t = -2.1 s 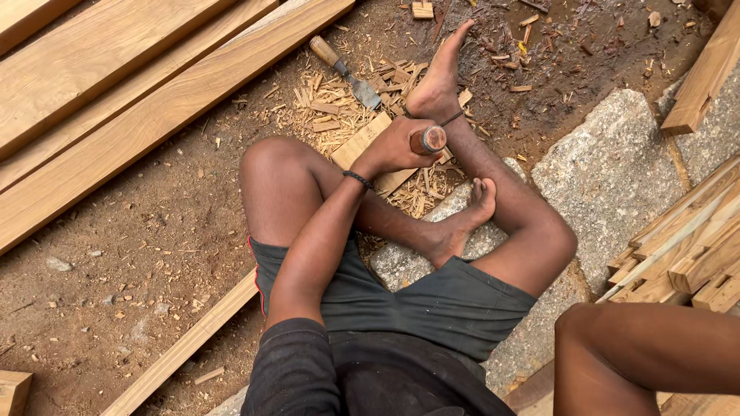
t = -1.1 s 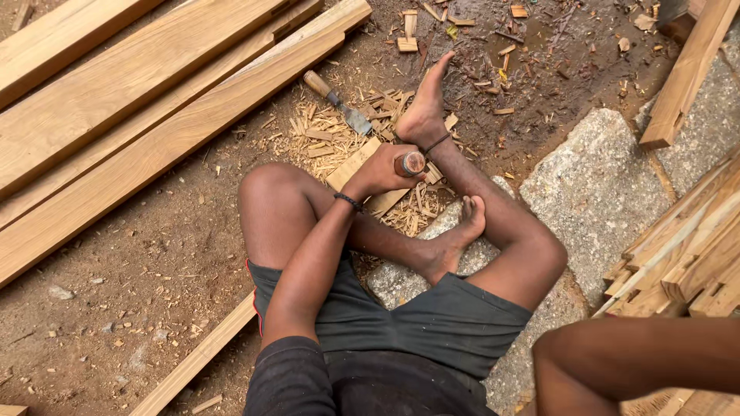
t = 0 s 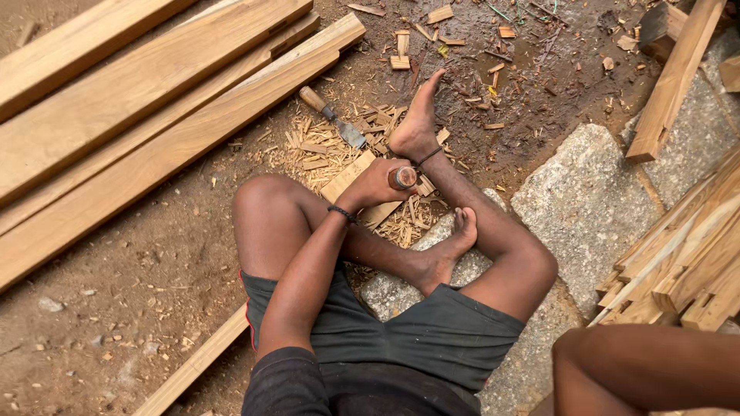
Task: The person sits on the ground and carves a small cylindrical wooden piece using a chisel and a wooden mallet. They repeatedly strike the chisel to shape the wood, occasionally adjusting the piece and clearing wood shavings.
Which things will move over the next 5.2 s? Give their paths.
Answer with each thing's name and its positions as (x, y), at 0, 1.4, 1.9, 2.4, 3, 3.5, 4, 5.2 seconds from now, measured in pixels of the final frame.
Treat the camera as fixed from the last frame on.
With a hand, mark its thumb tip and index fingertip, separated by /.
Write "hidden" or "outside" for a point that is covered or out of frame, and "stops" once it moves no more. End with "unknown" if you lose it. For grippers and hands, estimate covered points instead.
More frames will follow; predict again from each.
chisel with round metal-ringed wooden handle: (400, 178) (387, 194) (355, 159) (359, 184) (372, 189) (401, 189) (413, 187) (391, 202)
large wooden mallet: hidden (488, 329) (528, 337) (538, 369) (539, 369) (552, 334) (632, 271) (492, 179)
left hand: (414, 194)/(406, 182) (408, 195)/(394, 190) (389, 170)/(370, 160) (393, 192)/(375, 179) (401, 198)/(384, 185) (423, 198)/(405, 188) (427, 201)/(417, 188) (402, 214)/(393, 205)
right hand: (664, 247)/(709, 240) (501, 384)/(526, 375) (502, 382)/(505, 399) (497, 409)/(504, 401) (494, 407)/(502, 397) (506, 374)/(508, 382) (607, 254)/(610, 262) (500, 257)/(532, 237)

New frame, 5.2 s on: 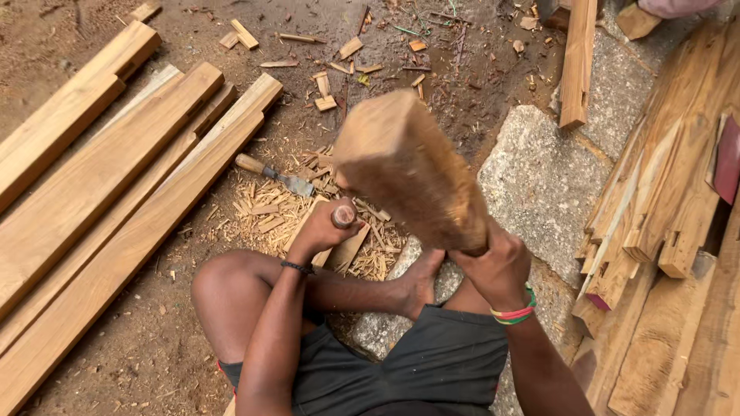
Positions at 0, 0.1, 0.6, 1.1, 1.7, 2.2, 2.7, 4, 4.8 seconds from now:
chisel with round metal-ringed wooden handle: (342, 217) (339, 212) (325, 227) (327, 223) (329, 218) (278, 237) (292, 206) (317, 202) (344, 203)
large wooden mallet: (416, 176) (424, 161) (412, 166) (377, 216) (397, 253) (526, 262) (526, 258) (532, 257) (521, 253)
left hand: (356, 225)/(345, 219) (357, 225)/(345, 222) (343, 238)/(334, 234) (338, 237)/(336, 215) (344, 231)/(334, 224) (313, 221)/(300, 223) (322, 200)/(307, 199) (343, 213)/(318, 192) (360, 210)/(351, 197)
right hand: (444, 245)/(466, 218) (436, 247)/(457, 230) (443, 252)/(462, 230) (443, 263)/(461, 228) (441, 302)/(452, 276) (501, 318)/(503, 323) (502, 315)/(506, 317) (509, 312)/(513, 320) (503, 306)/(507, 315)

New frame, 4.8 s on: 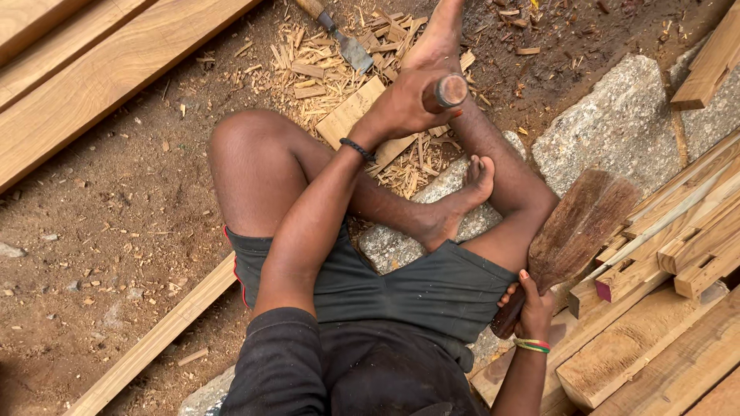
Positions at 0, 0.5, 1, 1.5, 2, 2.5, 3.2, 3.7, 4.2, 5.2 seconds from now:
chisel with round metal-ringed wooden handle: (442, 95) (462, 96) (479, 101) (454, 73) (457, 95) (463, 91) (455, 82) (458, 85) stops
large wooden mallet: (575, 233) (576, 229) (577, 227) (574, 226) (572, 223) (578, 223) (714, 232) (605, 119) (690, 234) (730, 215)
left hand: (459, 115)/(453, 92) (472, 115)/(469, 96) (474, 127)/(482, 105) (463, 107)/(461, 81) (466, 121)/(467, 91) (468, 116)/(472, 88) (465, 111)/(465, 81) (470, 113)/(470, 82) stops
right hand: (524, 272)/(521, 279) (523, 269)/(522, 275) (525, 268)/(523, 274) (523, 266)/(521, 272) (521, 265)/(520, 270) (522, 263)/(523, 269) (628, 207)/(653, 215) (532, 206)/(563, 203) (709, 229)/(731, 219) (737, 217)/outside

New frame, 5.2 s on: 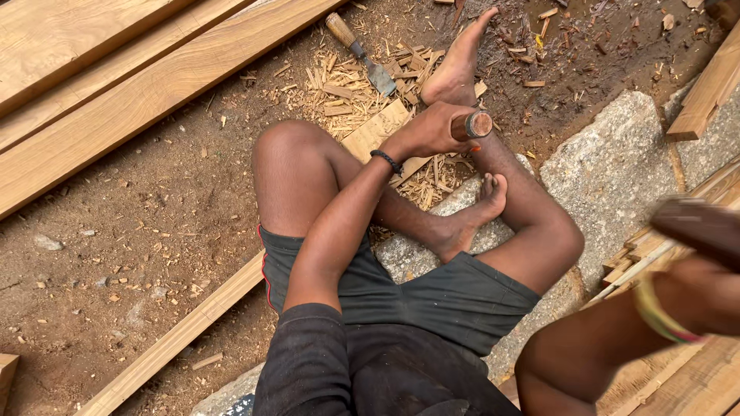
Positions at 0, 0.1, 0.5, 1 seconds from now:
large wooden mallet: (703, 229) (642, 140) (622, 157) hidden
right hand: (708, 228)/(718, 227) (565, 196)/(580, 193) (532, 224)/(550, 227) unknown

